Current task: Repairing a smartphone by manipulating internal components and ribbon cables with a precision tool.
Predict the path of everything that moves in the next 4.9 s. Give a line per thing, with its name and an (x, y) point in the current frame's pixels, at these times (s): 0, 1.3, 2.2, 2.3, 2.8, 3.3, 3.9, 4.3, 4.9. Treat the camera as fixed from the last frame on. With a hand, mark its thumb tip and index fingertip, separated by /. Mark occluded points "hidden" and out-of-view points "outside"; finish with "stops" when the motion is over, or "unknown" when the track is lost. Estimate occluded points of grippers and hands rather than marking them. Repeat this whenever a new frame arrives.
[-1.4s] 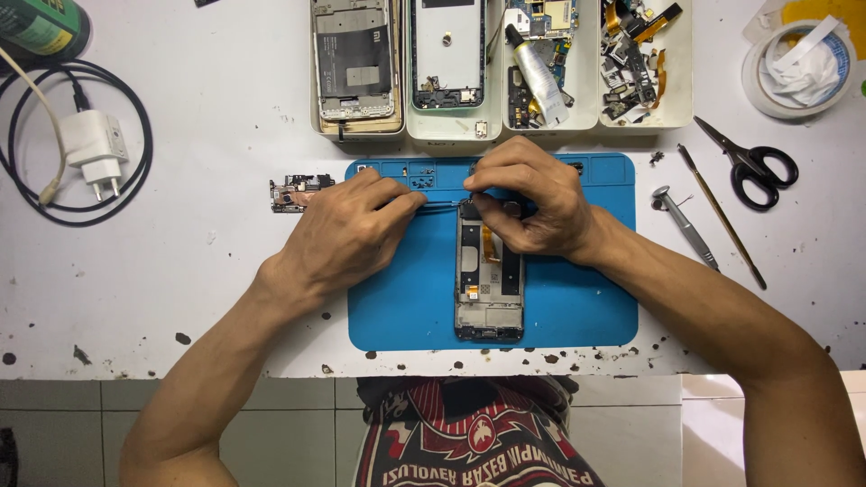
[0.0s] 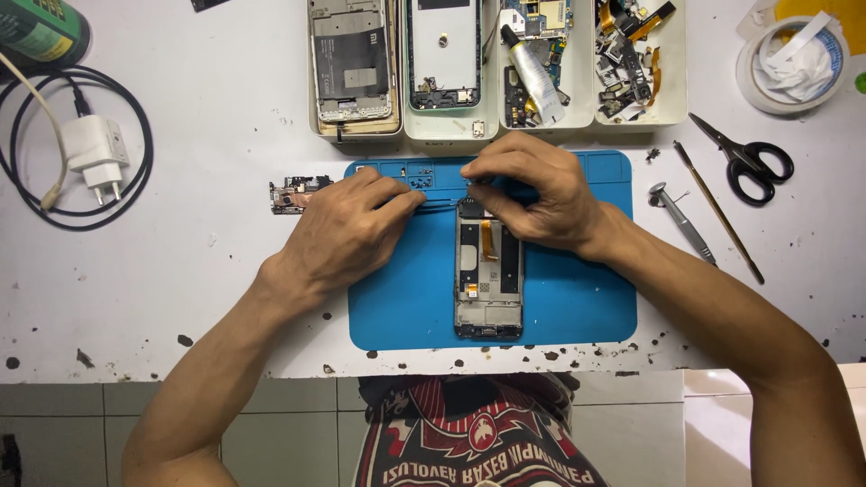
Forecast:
right hand: (471, 181)/(462, 170) (501, 181)/(470, 167) (464, 188)/(456, 175) (466, 184)/(460, 174) (466, 190)/(465, 177) stops

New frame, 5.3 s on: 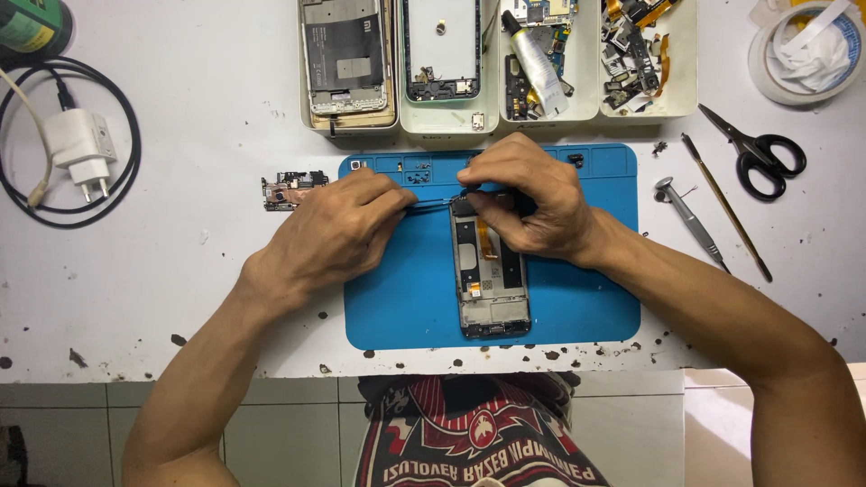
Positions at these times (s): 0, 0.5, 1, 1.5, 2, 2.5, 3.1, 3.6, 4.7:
small dark precision screwdriver: (465, 188) (463, 192) (464, 191) (466, 190) (537, 167) stops
right hand: (464, 193)/(458, 177) (462, 196)/(454, 183) (466, 194)/(454, 180) (464, 193)/(458, 177) (540, 162)/(547, 140) (537, 164)/(543, 144) (531, 167)/(532, 148) stops

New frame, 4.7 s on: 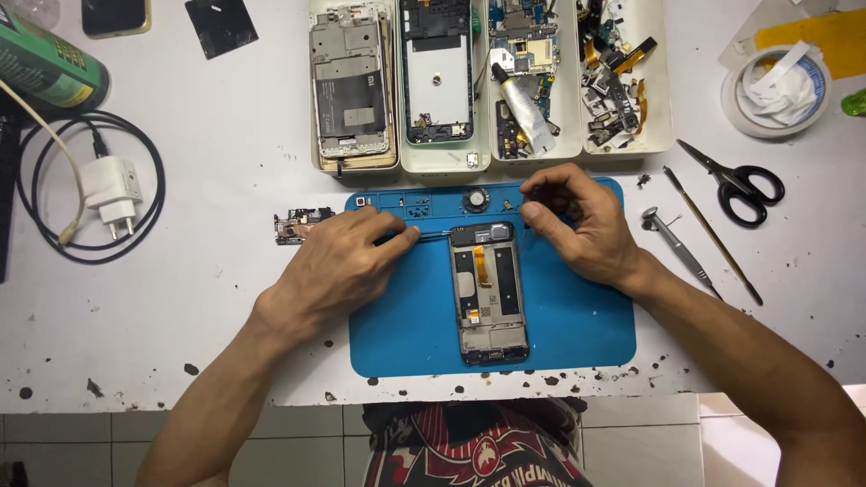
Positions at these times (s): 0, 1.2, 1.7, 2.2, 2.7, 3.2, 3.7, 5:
black tweezers with blue tips: (425, 238) (415, 226) (395, 215) (394, 214) (393, 211) (392, 209) (391, 213) (413, 217)
left hand: (400, 240)/(416, 237) (392, 227)/(401, 229) (378, 221)/(384, 219) (370, 220)/(374, 221) (372, 217)/(371, 220) (369, 211)/(367, 217) (367, 217)/(365, 220) (380, 238)/(399, 233)

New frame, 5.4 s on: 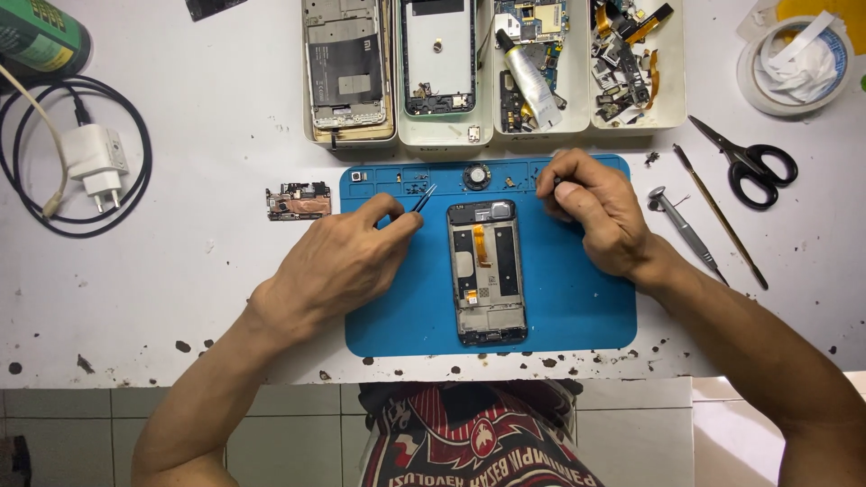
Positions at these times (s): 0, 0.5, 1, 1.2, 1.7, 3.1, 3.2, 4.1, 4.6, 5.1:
black tweezers with blue tips: (418, 206) (419, 214) (415, 212) (417, 205) hidden (404, 235) (404, 235) (388, 215) (544, 204) (539, 231)
left hand: (394, 229)/(414, 229) (412, 236)/(415, 239) (427, 234)/(416, 239) (438, 248)/(429, 246) (459, 272)/(461, 228) (473, 342)/(459, 312) (474, 345)/(460, 315) (470, 344)/(457, 324) (476, 343)/(465, 316) (476, 342)/(463, 316)
right hand: (560, 184)/(542, 197) (526, 234)/(519, 211) (508, 270)/(487, 262) (506, 272)/(486, 270) (500, 281)/(491, 280) (522, 210)/(516, 199) (515, 207)/(506, 199) (432, 221)/(380, 191) (516, 225)/(521, 206) (506, 237)/(513, 231)

